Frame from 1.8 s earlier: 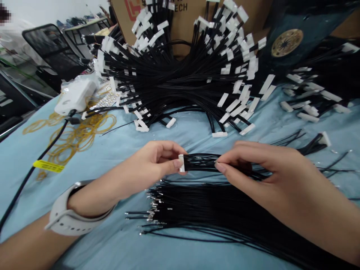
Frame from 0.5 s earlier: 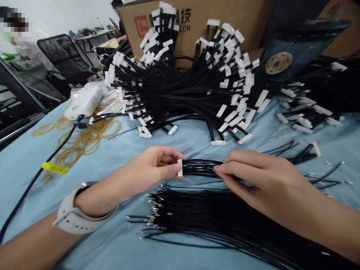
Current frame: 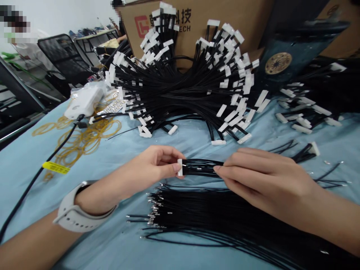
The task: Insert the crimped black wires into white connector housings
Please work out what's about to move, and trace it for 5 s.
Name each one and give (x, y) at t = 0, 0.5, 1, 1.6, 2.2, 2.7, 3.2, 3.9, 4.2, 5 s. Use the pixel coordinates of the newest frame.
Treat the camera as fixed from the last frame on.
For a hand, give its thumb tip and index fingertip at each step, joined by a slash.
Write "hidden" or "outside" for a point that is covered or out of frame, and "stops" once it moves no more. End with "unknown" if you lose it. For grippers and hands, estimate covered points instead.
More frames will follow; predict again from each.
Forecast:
black wire harness with white connectors: (202, 167) (202, 167) (201, 168) (198, 177) (197, 180) (198, 182) (197, 186) (196, 189) (196, 179) (194, 174)
left hand: (188, 164)/(188, 163) (189, 164)/(188, 164) (187, 166)/(188, 165) (192, 177)/(195, 176) (195, 180)/(199, 182) (197, 183)/(199, 184) (197, 186)/(200, 188) (197, 188)/(199, 190) (192, 179)/(194, 179) (193, 174)/(195, 175)

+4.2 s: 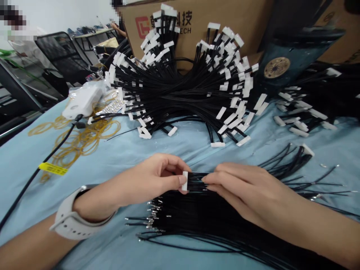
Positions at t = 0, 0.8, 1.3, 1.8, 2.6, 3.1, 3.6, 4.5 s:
black wire harness with white connectors: (196, 181) (194, 176) (193, 179) (196, 185) (196, 181) (196, 182) (196, 181) (202, 176)
left hand: (192, 181)/(194, 181) (193, 176)/(195, 177) (194, 178)/(196, 180) (197, 185)/(201, 186) (197, 182)/(200, 183) (197, 183)/(200, 184) (202, 182)/(204, 184) (197, 172)/(199, 174)
right hand: (216, 185)/(204, 188) (213, 183)/(200, 179) (213, 183)/(203, 188) (218, 199)/(210, 207) (212, 186)/(207, 193) unknown

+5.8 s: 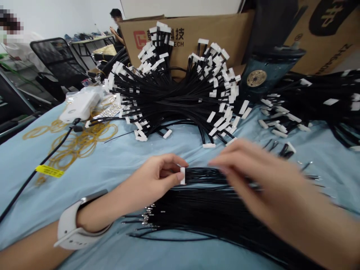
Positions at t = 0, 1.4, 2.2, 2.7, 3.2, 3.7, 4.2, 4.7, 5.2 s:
black wire harness with white connectors: (208, 175) (190, 180) (229, 177) (229, 176) (217, 178) (215, 178) (213, 177) (210, 178) (198, 182)
single crimped black wire: hidden hidden hidden hidden (222, 206) (218, 188) (214, 187) (212, 187) (200, 191)
left hand: (187, 174)/(189, 169) (191, 175)/(193, 173) (187, 176)/(187, 174) (187, 175)/(187, 174) (187, 178)/(184, 175) (186, 180)/(184, 175) (185, 178)/(185, 176) (185, 178)/(186, 176) (194, 189)/(193, 181)
right hand: (222, 176)/(206, 175) (204, 185)/(187, 174) (225, 211)/(197, 203) (208, 217)/(204, 219) (222, 204)/(234, 216) (218, 190)/(220, 201) (220, 188)/(221, 199) (217, 187)/(216, 199) (208, 190)/(204, 199)

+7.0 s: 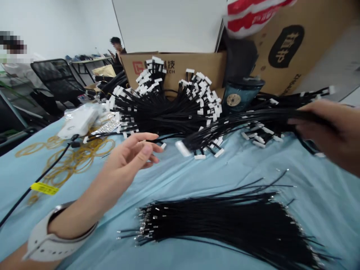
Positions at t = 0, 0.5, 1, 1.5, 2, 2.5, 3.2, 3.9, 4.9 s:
thin black wire harness with white connectors: hidden hidden hidden (192, 97) (191, 91) (209, 177) (214, 177) (185, 177) (187, 181)
single crimped black wire: hidden hidden hidden hidden hidden hidden (183, 217) (191, 187) (188, 189)
left hand: (155, 142)/(156, 138) (168, 158)/(167, 164) (170, 162)/(167, 170) (163, 163)/(163, 169) (154, 148)/(153, 138) (172, 182)/(168, 172) (165, 177)/(161, 173) (172, 180)/(168, 180) (176, 187)/(173, 186)

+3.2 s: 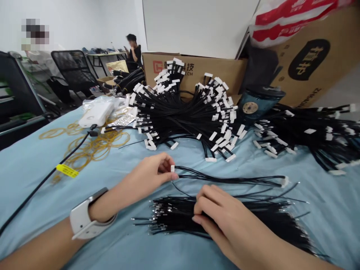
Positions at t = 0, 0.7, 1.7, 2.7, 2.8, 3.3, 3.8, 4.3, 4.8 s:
thin black wire harness with white connectors: (228, 179) (200, 175) (200, 180) (196, 184) (196, 183) (196, 186) (195, 183) (195, 183) (195, 187)
single crimped black wire: (194, 213) (204, 186) (200, 188) (197, 190) stops
left hand: (179, 174)/(174, 170) (187, 177)/(183, 177) (190, 184)/(186, 183) (190, 189)/(188, 187) (191, 189)/(187, 186) (192, 192)/(188, 189) (191, 189)/(187, 187) (190, 189)/(187, 185) (194, 195)/(191, 191)
right hand: (200, 210)/(198, 221) (204, 186)/(203, 194) (204, 188)/(205, 200) (200, 190)/(203, 202) (202, 192)/(206, 203) (202, 192)/(207, 207) (201, 192)/(202, 200) stops

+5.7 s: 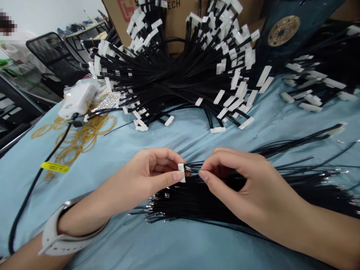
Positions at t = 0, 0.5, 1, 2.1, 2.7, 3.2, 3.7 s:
thin black wire harness with white connectors: (195, 165) (194, 166) (195, 167) (196, 170) stops
single crimped black wire: (197, 172) (198, 174) (198, 176) (197, 177) (199, 181) stops
left hand: (187, 174)/(185, 171) (188, 174)/(186, 170) (190, 176)/(186, 172) (189, 180)/(187, 177) stops
right hand: (207, 173)/(207, 183) (208, 176)/(209, 187) (206, 176)/(209, 189) (201, 176)/(200, 169) (201, 181)/(195, 158) (197, 178)/(195, 160) (199, 183)/(203, 167)

